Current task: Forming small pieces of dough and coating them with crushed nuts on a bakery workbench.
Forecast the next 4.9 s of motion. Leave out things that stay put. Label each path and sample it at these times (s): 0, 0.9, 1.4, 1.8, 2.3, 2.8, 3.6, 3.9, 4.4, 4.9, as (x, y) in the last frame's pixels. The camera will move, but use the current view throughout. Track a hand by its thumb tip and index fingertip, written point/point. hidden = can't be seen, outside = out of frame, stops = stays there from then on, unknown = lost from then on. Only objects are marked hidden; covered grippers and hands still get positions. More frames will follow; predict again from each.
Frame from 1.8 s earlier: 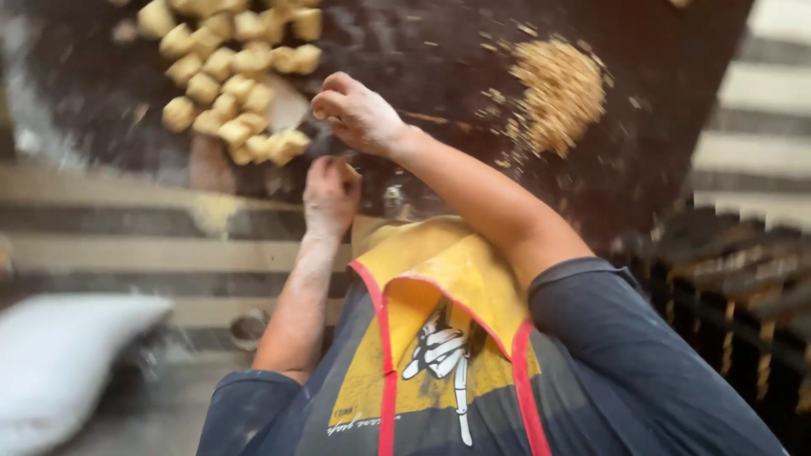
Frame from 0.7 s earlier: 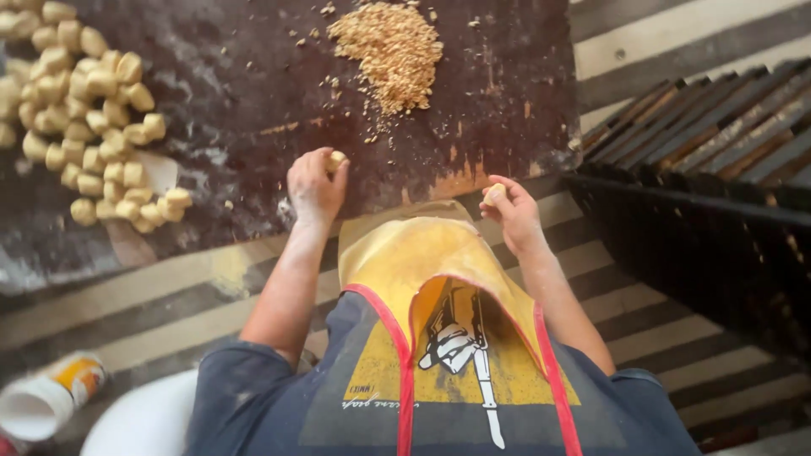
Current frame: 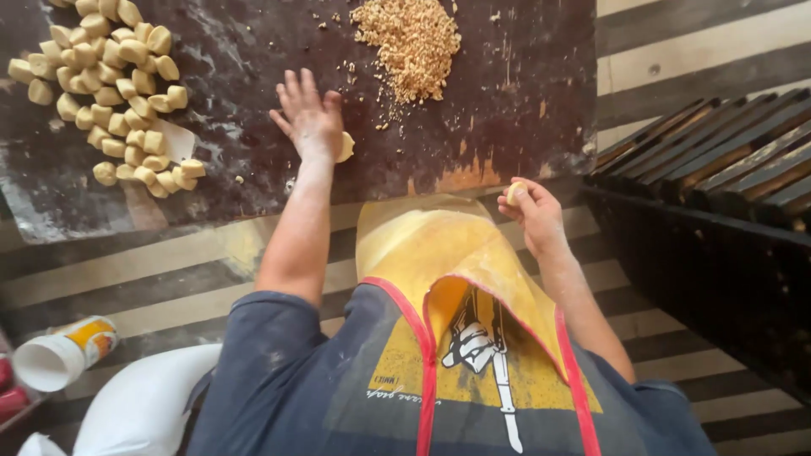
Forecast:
small dough piece: (342, 147) (457, 1) outside outside outside stops
small dough piece: (516, 194) (500, 172) (433, 100) (417, 120) (398, 146) (380, 170) (469, 57) outside stops
small dough piece: hidden hidden hidden hidden hidden hidden hidden hidden (230, 192) (388, 168)
small dough piece: (193, 168) (193, 168) (193, 168) (193, 168) (193, 168) (193, 168) (193, 168) (193, 168) (276, 195) (454, 203)
small dough piece: (184, 179) (184, 179) (184, 179) (184, 179) (184, 179) (184, 179) (184, 179) (184, 179) (291, 206) (461, 231)
left hand: (333, 93)/(303, 70) (433, 48)/(429, 27) (440, 104)/(432, 85) (422, 128)/(414, 110) (363, 103)/(321, 87) (360, 130)/(340, 120) (245, 204)/(221, 187) (247, 191)/(228, 186) (235, 191)/(219, 187) (396, 182)/(391, 155)
right hand: (518, 189)/(513, 181) (507, 167)/(500, 155) (523, 147)/(530, 128) (518, 153)/(517, 145) (521, 155)/(519, 147) (499, 161)/(499, 152) (468, 52)/(476, 44) (294, 209)/(255, 182) (302, 187)/(300, 180) (468, 204)/(454, 184)

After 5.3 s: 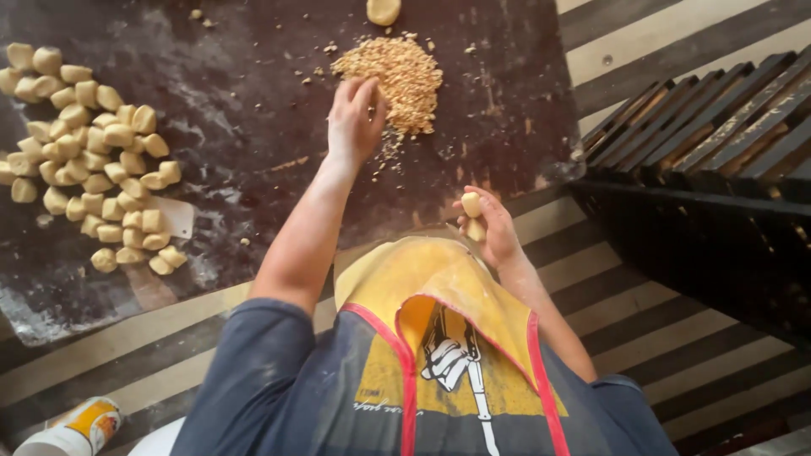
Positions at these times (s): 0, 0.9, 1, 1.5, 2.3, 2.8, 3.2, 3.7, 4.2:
small dough piece: (371, 111) (323, 176) (316, 184) (316, 175) hidden hidden hidden hidden hidden
small dough piece: (471, 204) (460, 206) (463, 209) (466, 212) (371, 195) (310, 185) (315, 190) (325, 173) hidden
small dough piece: (475, 229) (470, 227) (474, 229) (477, 231) (464, 221) (455, 215) (441, 201) (454, 208) hidden
left hand: (383, 101)/(376, 82) (315, 131)/(277, 109) (304, 130)/(269, 114) (313, 173)/(302, 171) (382, 145)/(378, 132) (323, 184)/(306, 176) (307, 141)/(272, 122) (333, 170)/(319, 169) (435, 197)/(435, 165)
right hand: (483, 200)/(469, 190) (470, 196)/(463, 191) (475, 200)/(468, 194) (479, 200)/(469, 197) (432, 183)/(426, 176) (459, 210)/(449, 204) (459, 194)/(439, 185) (459, 201)/(454, 190) (428, 185)/(428, 165)

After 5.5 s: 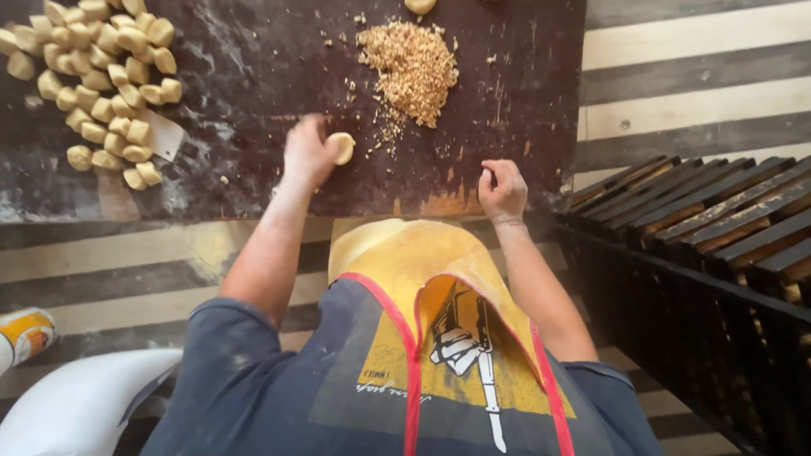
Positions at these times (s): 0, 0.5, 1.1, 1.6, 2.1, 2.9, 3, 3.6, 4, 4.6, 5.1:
small dough piece: (340, 148) (432, 4) hidden hidden hidden hidden hidden hidden hidden hidden hidden
small dough piece: hidden hidden hidden hidden hidden hidden hidden hidden (364, 202) (381, 204) (380, 155)
small dough piece: hidden hidden hidden hidden (194, 233) (174, 201) stops
left hand: (337, 130)/(323, 122) (420, 67)/(421, 57) (144, 222)/(121, 202) (177, 233)/(160, 223) (238, 237)/(219, 209) (345, 206)/(346, 191) (355, 208)/(356, 193) (361, 205)/(362, 197) (348, 198)/(349, 192) (193, 50)/(193, 28) (377, 163)/(376, 146)
right hand: (488, 171)/(486, 164) (508, 167)/(505, 161) (237, 237)/(190, 220) (220, 243)/(198, 229) (271, 221)/(266, 209) (359, 193)/(351, 181) (367, 195)/(359, 183) (370, 194)/(360, 185) (366, 191)/(355, 186) (385, 191)/(377, 184) (392, 169)/(396, 149)

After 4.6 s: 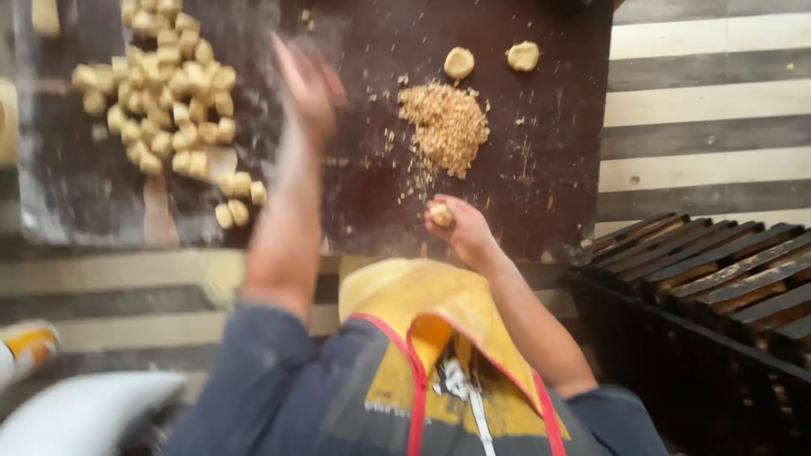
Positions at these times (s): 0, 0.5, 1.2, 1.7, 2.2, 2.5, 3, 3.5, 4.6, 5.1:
small dough piece: (440, 214) (446, 166) (361, 174) (365, 180) (409, 181) (398, 161) (452, 37) hidden hidden hidden
small dough piece: (224, 215) (224, 215) (224, 215) (224, 215) (230, 217) (233, 219) (208, 225) (230, 207) hidden (380, 181)
small dough piece: (238, 212) (238, 212) (238, 212) (238, 212) (238, 212) (238, 212) (238, 212) (277, 208) (483, 247) (477, 239)
small dough piece: (228, 185) (228, 185) (228, 185) (228, 185) (228, 185) (228, 185) (191, 173) hidden (478, 253) (475, 250)
small dough piece: (242, 185) (242, 185) (242, 185) (242, 185) (242, 185) (242, 185) (204, 169) hidden (480, 268) (475, 266)
small dough piece: (258, 193) (258, 193) (258, 193) (258, 193) (258, 193) (258, 193) hidden hidden (476, 281) (472, 278)
left hand: (294, 60)/(292, 42) (445, 173)/(447, 157) (367, 154)/(351, 132) (371, 139)/(344, 113) (282, 185)/(264, 170) (265, 226)/(244, 200) (251, 231)/(237, 218) (235, 220)/(230, 205) (385, 158)/(372, 123) (378, 173)/(372, 162)
right hand: (446, 201)/(435, 196) (455, 181)/(458, 163) (492, 193)/(490, 186) (490, 196)/(488, 189) (413, 180)/(408, 159) (412, 154)/(417, 149) (260, 207)/(225, 169) (286, 222)/(277, 202) (488, 253)/(472, 237) (475, 245)/(468, 233)

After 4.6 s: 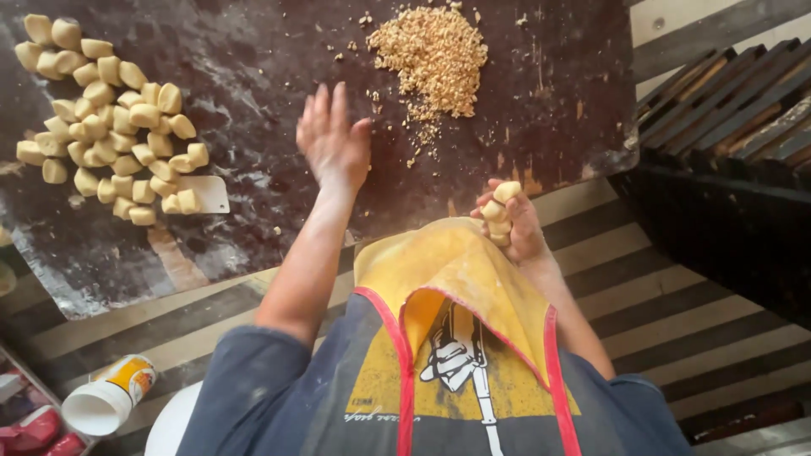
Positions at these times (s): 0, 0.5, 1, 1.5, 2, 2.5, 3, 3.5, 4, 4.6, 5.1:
small dough piece: hidden (370, 152) outside hidden hidden hidden hidden hidden hidden hidden hidden
small dough piece: (507, 191) (499, 184) (474, 189) (381, 168) (430, 119) (357, 160) (356, 153) outside hidden hidden hidden
small dough piece: (493, 210) (490, 206) (478, 210) (479, 203) (479, 203) (480, 198) (474, 198) (467, 187) (431, 107) (368, 158) (360, 145)
small dough piece: (499, 227) (495, 224) (485, 227) (482, 226) (484, 221) (483, 217) (477, 216) (477, 210) (476, 216) (477, 206) (479, 203)
small dough piece: (501, 239) (497, 237) (487, 241) (484, 242) (486, 237) (484, 231) (478, 229) (478, 225) (479, 229) (482, 226) (488, 225)
left hand: (371, 124)/(344, 89) (370, 141)/(361, 131) (465, 170)/(469, 124) (382, 182)/(375, 144) (425, 132)/(424, 107) (356, 142)/(334, 119) (352, 136)/(340, 120) (419, 73)/(410, 48) (431, 118)/(431, 91) (368, 121)/(341, 94) (365, 141)/(347, 121)
right hand: (514, 197)/(494, 180) (498, 189)/(489, 176) (478, 183)/(467, 175) (471, 197)/(467, 178) (477, 194)/(470, 188) (486, 192)/(474, 179) (479, 191)/(471, 183) (473, 181)/(470, 177) (471, 194)/(466, 189) (477, 202)/(476, 189) (480, 201)/(476, 188)

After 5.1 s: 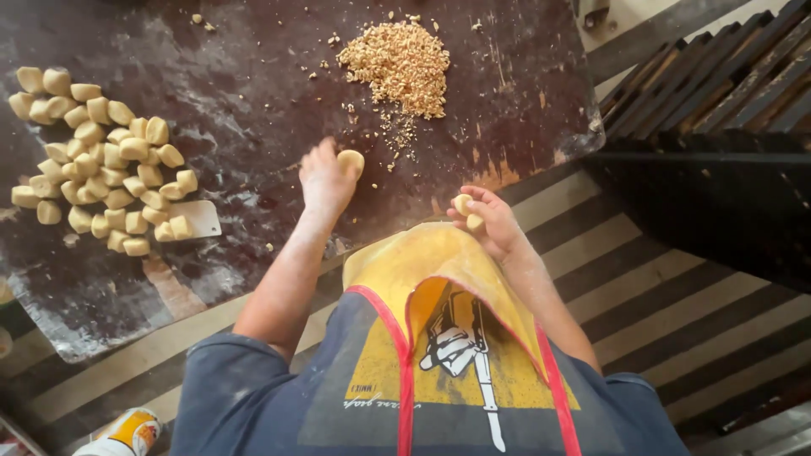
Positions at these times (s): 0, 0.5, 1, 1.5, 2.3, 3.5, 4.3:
small dough piece: (350, 162) outside outside hidden hidden hidden hidden
small dough piece: (464, 203) (453, 188) (410, 178) (363, 167) (382, 156) hidden hidden
small dough piece: (474, 222) (474, 215) (475, 208) (481, 201) (476, 209) (366, 176) (359, 174)
left hand: (354, 159)/(336, 143) (416, 131)/(410, 105) (420, 112)/(416, 98) (359, 150)/(347, 132) (385, 151)/(372, 148) (382, 171)/(358, 155) (295, 157)/(290, 146)
right hand: (468, 205)/(464, 193) (458, 189)/(455, 174) (470, 186)/(463, 176) (480, 200)/(475, 189) (479, 196)/(472, 192) (481, 195)/(482, 182) (377, 174)/(368, 147)

